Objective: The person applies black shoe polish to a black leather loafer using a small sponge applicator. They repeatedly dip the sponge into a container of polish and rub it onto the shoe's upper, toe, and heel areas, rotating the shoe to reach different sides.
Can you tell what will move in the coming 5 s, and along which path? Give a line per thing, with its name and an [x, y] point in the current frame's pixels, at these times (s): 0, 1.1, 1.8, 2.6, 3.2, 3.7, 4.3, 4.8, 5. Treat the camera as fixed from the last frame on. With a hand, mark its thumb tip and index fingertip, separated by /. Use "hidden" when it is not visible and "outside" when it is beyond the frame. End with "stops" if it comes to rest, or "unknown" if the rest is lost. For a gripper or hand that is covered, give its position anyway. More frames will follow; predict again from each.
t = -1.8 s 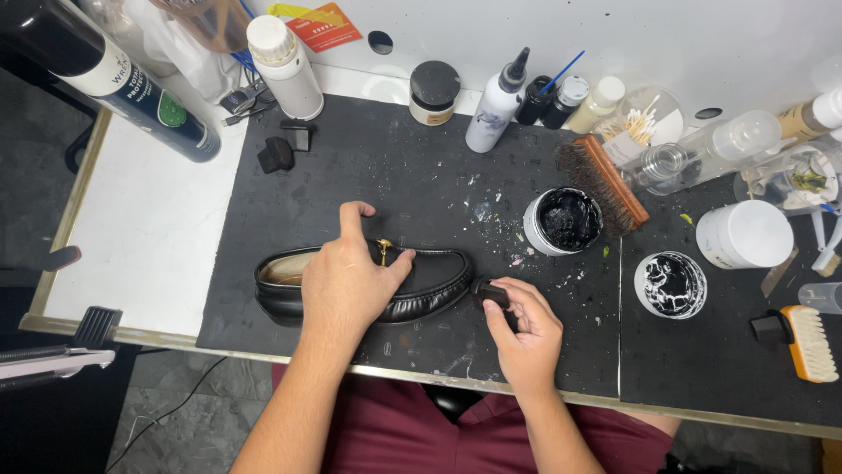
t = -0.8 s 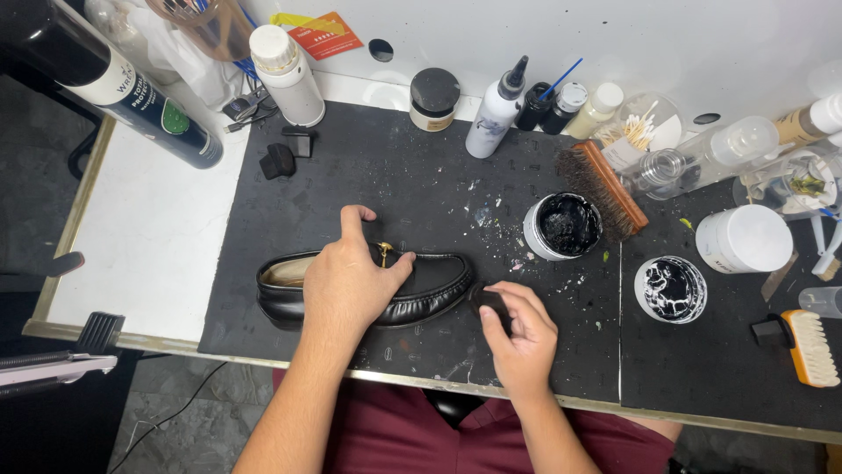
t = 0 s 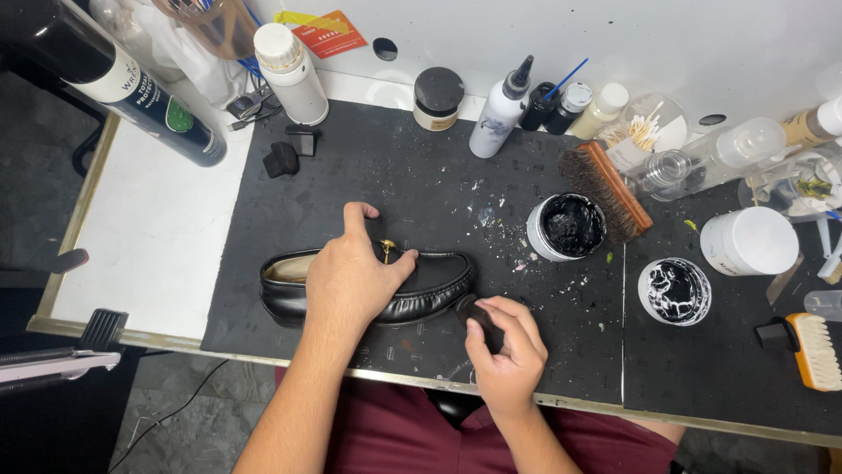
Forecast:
black leather loafer: [371, 287] [363, 289] [395, 279] [388, 273] stops
black sponge applicator: [479, 317] [591, 263] [581, 228] [504, 288] [492, 297] [497, 294] [488, 299] [479, 302] [490, 294]
left hand: [413, 257]/[368, 215] [415, 291]/[370, 247] [429, 283]/[397, 235] [431, 276]/[390, 228] [431, 274]/[391, 225] stops
right hand: [469, 322]/[478, 307] [587, 272]/[596, 258] [574, 232]/[581, 215] [499, 295]/[508, 276] [486, 299]/[494, 283] [487, 299]/[496, 286] [480, 306]/[488, 292] [479, 303]/[487, 287] [483, 298]/[490, 283]

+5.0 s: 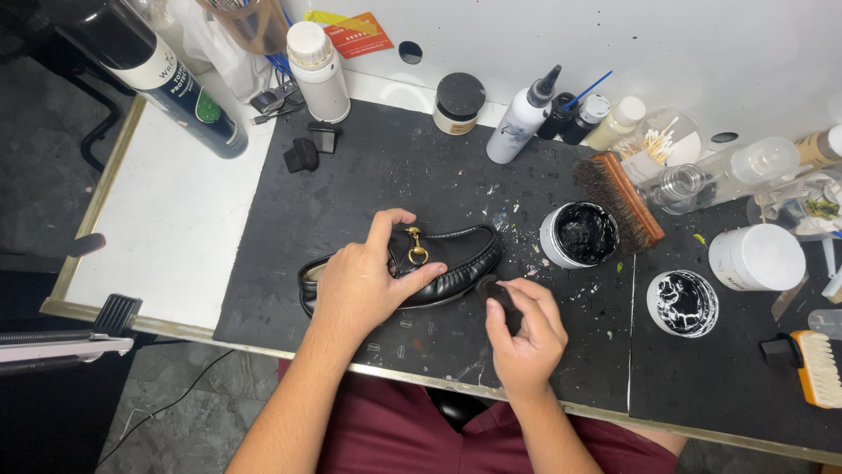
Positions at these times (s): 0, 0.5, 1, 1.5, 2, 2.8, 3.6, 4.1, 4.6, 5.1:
black leather loafer: [401, 271] [400, 270] [401, 269] [399, 267] [400, 265] [400, 264] [402, 259] [404, 245] stops
black sponge applicator: [499, 298] [485, 305] [486, 305] [472, 316] [493, 297] [590, 236] [521, 271] [518, 268] [497, 267] [496, 261]
left hand: [443, 269]/[405, 218] [441, 268]/[403, 217] [438, 264]/[401, 217] [437, 262]/[398, 215] [437, 262]/[398, 215] [436, 255]/[395, 211] [422, 257]/[383, 211] [440, 247]/[409, 207] [453, 254]/[427, 212] [446, 250]/[420, 209]
right hand: [492, 301]/[500, 287] [485, 310]/[494, 294] [487, 308]/[495, 263] [472, 319]/[478, 273] [493, 304]/[501, 255] [590, 244]/[602, 231] [522, 279]/[535, 262] [516, 277]/[531, 260] [496, 272]/[506, 256] [493, 266]/[503, 251]

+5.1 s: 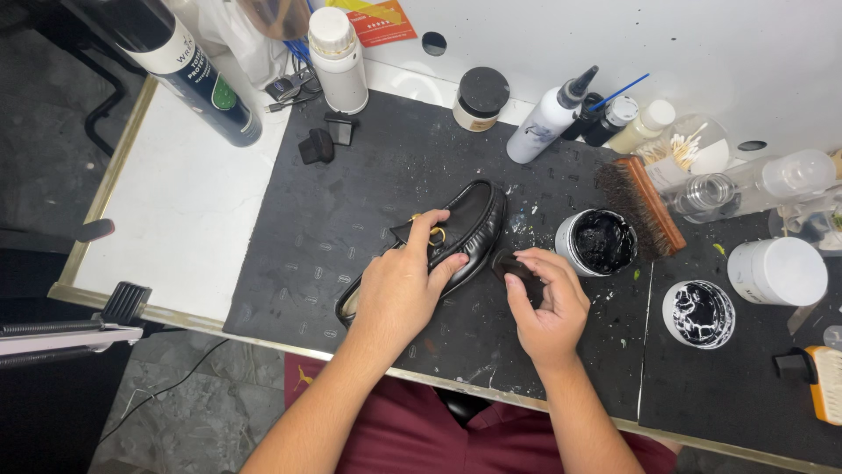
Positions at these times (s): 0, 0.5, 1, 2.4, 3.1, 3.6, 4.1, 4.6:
black leather loafer: [424, 255] [424, 256] [423, 255] [421, 251] [439, 247] [440, 253] stops
black sponge applicator: [514, 270] [514, 271] [509, 272] [477, 300] [499, 292] [483, 288] [471, 306] [437, 343]
left hand: [465, 258]/[439, 213] [466, 257]/[437, 214] [467, 256]/[436, 214] [461, 251]/[434, 211] [457, 244]/[428, 191] [446, 265]/[443, 187] [449, 267]/[444, 193] [452, 266]/[446, 193]
right hand: [511, 275]/[523, 261] [507, 276]/[519, 259] [509, 272]/[519, 256] [472, 297]/[483, 286] [496, 298]/[507, 284] [480, 291]/[490, 277] [466, 311]/[473, 298] [442, 338]/[446, 324]

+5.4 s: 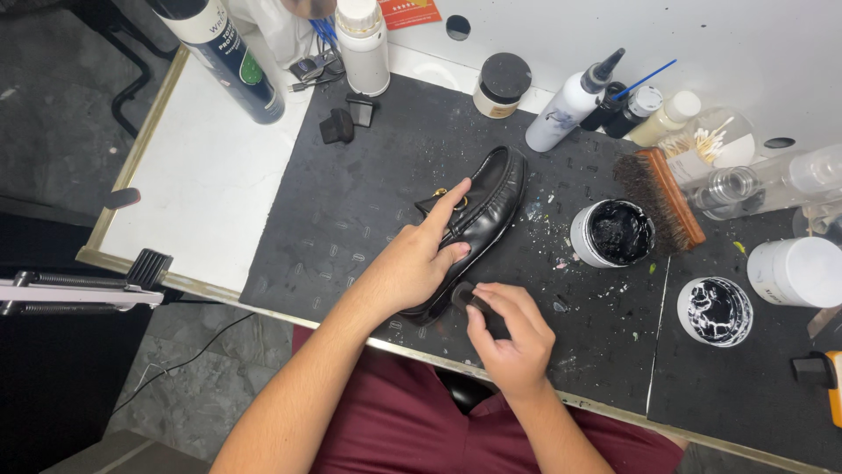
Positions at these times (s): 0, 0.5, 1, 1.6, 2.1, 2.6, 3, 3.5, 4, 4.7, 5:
black leather loafer: [460, 236] [459, 236] [420, 233] [429, 237] [417, 222] [417, 221] [417, 219] [423, 215] [425, 218] [430, 216] [432, 213]
black sponge applicator: [475, 303] [447, 330] [632, 247] [627, 238] [477, 289] [472, 279] [469, 291] [470, 307] [476, 301] [466, 322] [491, 274]
left hand: [465, 249]/[462, 178] [464, 249]/[462, 178] [439, 273]/[437, 191] [447, 300]/[460, 259] [423, 235]/[397, 197] [420, 230]/[400, 197] [419, 226]/[397, 189] [427, 222]/[407, 186] [431, 219]/[410, 183] [437, 223]/[413, 180] [438, 221]/[415, 178]
right hand: [468, 312]/[477, 298] [447, 329]/[454, 316] [631, 254]/[647, 240] [621, 242]/[634, 228] [478, 300]/[485, 279] [472, 291]/[479, 273] [468, 301]/[478, 283] [470, 315]/[484, 303] [476, 308]/[491, 295] [469, 324]/[482, 314] [490, 288]/[501, 269]

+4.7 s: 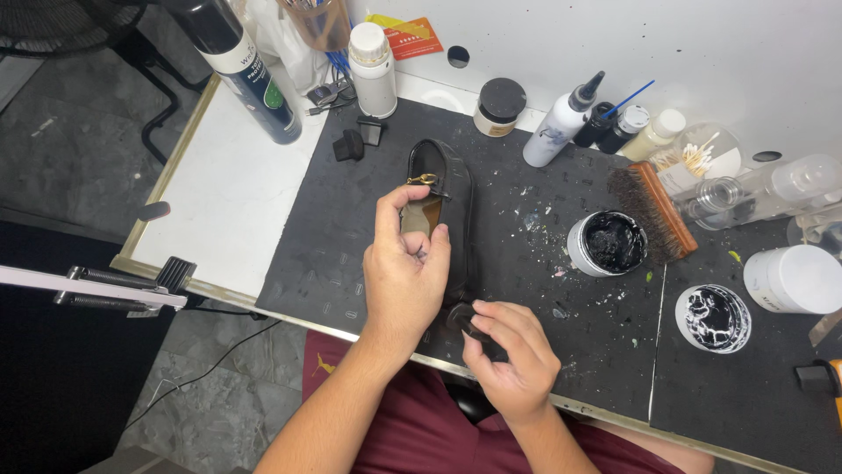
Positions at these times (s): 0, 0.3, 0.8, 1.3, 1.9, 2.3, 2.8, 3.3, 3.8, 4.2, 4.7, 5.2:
black leather loafer: [434, 224] [436, 221] [439, 231] [444, 238] [434, 222] [438, 225] [436, 224] [434, 223] [441, 221] [441, 222] [446, 227] [412, 258]
black sponge applicator: [470, 324] [493, 280] [532, 326] [619, 244] [595, 262] [506, 286] [489, 298] [509, 280] [521, 280] [515, 293] [504, 315] [632, 252]
left hand: [441, 230]/[418, 192] [442, 228]/[420, 190] [454, 252]/[441, 220] [479, 317]/[488, 289] [458, 235]/[437, 212] [458, 230]/[436, 211] [466, 221]/[447, 201] [471, 220]/[452, 197] [480, 223]/[461, 200] [478, 223]/[462, 199] [490, 238]/[477, 215] [503, 329]/[511, 299]
right hand: [473, 327]/[484, 316] [493, 294]/[502, 275] [529, 329]/[545, 317] [618, 253]/[627, 234] [592, 272]/[607, 254] [508, 300]/[520, 280] [493, 307]/[509, 297] [510, 291]/[526, 278] [519, 290]/[535, 276] [508, 307]/[525, 295] [506, 323]/[520, 311] [625, 257]/[639, 241]

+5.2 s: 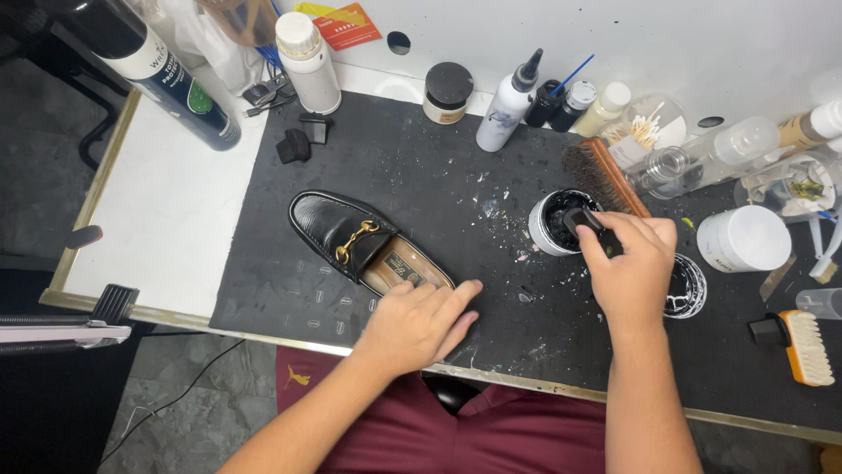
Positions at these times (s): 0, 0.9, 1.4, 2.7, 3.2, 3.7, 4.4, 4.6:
black leather loafer: [372, 253] [374, 250] [370, 250] [372, 253] [375, 254] [380, 258] [381, 278] [381, 270]
black sponge applicator: [589, 228] [498, 264] [486, 277] [468, 285] [505, 283] [480, 293] [577, 232] [582, 227]
left hand: [470, 316]/[475, 285] [457, 229]/[450, 197] [455, 223]/[445, 194] [462, 218]/[452, 198] [459, 222]/[448, 201] [466, 223]/[455, 202] [440, 302]/[445, 259] [429, 293]/[430, 259]
right hand: [583, 233]/[595, 216] [500, 277]/[509, 254] [481, 286]/[496, 270] [467, 292]/[485, 284] [496, 290]/[507, 273] [474, 301]/[489, 287] [573, 237]/[584, 221] [576, 233]/[588, 220]

